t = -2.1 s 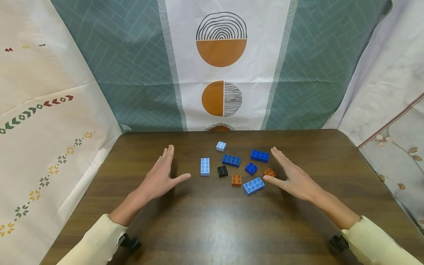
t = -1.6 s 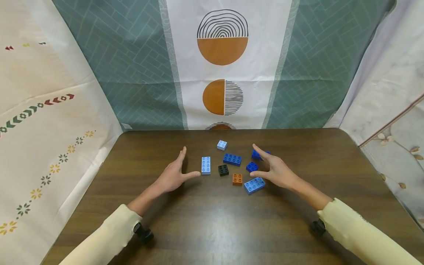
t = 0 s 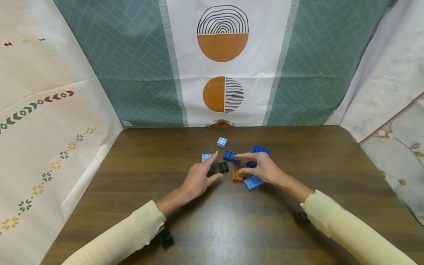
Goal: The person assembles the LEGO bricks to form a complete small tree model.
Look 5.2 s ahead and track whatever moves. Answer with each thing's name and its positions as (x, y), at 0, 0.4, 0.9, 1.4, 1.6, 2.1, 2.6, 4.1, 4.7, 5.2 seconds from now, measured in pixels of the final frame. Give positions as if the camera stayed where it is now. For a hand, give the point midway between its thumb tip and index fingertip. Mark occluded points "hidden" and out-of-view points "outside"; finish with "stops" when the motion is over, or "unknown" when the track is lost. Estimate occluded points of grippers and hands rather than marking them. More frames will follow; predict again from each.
orange 2x2 brick: (237, 176) (237, 176) (237, 176) (237, 176) (238, 176) (231, 173) (225, 179) (229, 186) stops
orange 2x2 brick: (270, 170) (270, 170) (270, 170) (270, 170) (270, 169) (260, 172) (238, 190) (233, 192) stops
left hand: (218, 164) (228, 169) (235, 172) (237, 174) (236, 174) (231, 172) (224, 180) (228, 186) stops
right hand: (235, 165) (241, 169) (263, 167) (267, 169) (267, 169) (258, 172) (233, 191) (230, 189) stops

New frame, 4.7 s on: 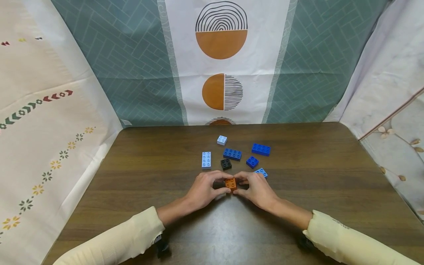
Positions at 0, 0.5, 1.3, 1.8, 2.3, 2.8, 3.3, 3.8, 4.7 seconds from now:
black 2x2 brick: (226, 164) (226, 164) (226, 164) (226, 164) (226, 164) (226, 163) (227, 164) (228, 165) (232, 178)
left hand: (230, 184) (231, 184) (229, 183) (229, 184) (227, 168) (225, 161) (225, 165) (226, 165) (229, 180)

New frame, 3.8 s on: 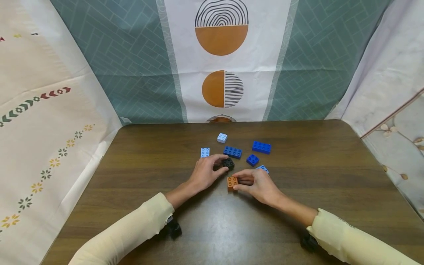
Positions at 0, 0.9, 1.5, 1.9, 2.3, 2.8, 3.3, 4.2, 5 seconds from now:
black 2x2 brick: (228, 163) (232, 177) stops
left hand: (226, 163) (229, 178) (230, 180) (230, 180) (230, 179) (230, 179) (230, 180) (231, 180) (218, 159)

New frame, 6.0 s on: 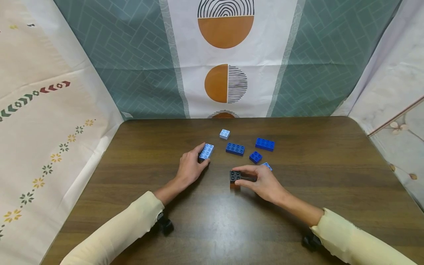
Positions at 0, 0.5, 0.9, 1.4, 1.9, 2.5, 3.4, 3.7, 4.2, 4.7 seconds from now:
pale blue 2x4 brick: (207, 152) (216, 160) (220, 168) (225, 174) stops
medium blue 2x4 brick: (267, 166) (267, 166) (267, 166) (267, 166) (267, 166) (267, 166) (267, 166) (267, 166) (267, 166) (261, 179)
left hand: (205, 151) (214, 160) (219, 168) (223, 174) (223, 174) (227, 174) stops
right hand: (232, 177) (232, 177) (232, 177) (233, 177) (230, 174) (230, 175) (231, 173) (246, 153) (263, 157) (260, 167)

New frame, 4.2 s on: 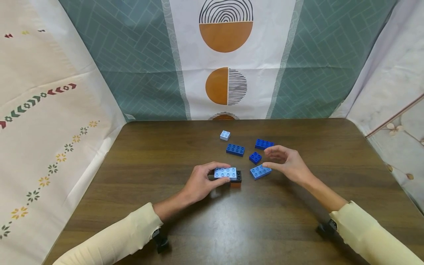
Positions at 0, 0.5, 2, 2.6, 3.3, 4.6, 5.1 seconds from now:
medium blue 2x4 brick: (260, 172) (258, 170) (243, 172) (243, 172) (242, 169) (247, 165) (246, 165)
right hand: (263, 157) (259, 167) (247, 172) (239, 174) (234, 175) stops

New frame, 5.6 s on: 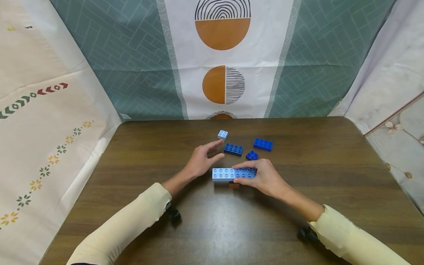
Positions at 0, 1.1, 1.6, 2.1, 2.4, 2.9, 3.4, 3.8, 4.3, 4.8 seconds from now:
dark blue 2x4 brick: (233, 149) (230, 151) (224, 153) (226, 166) (228, 170) stops
left hand: (222, 148) (225, 149) (218, 153) (219, 166) (221, 170) stops

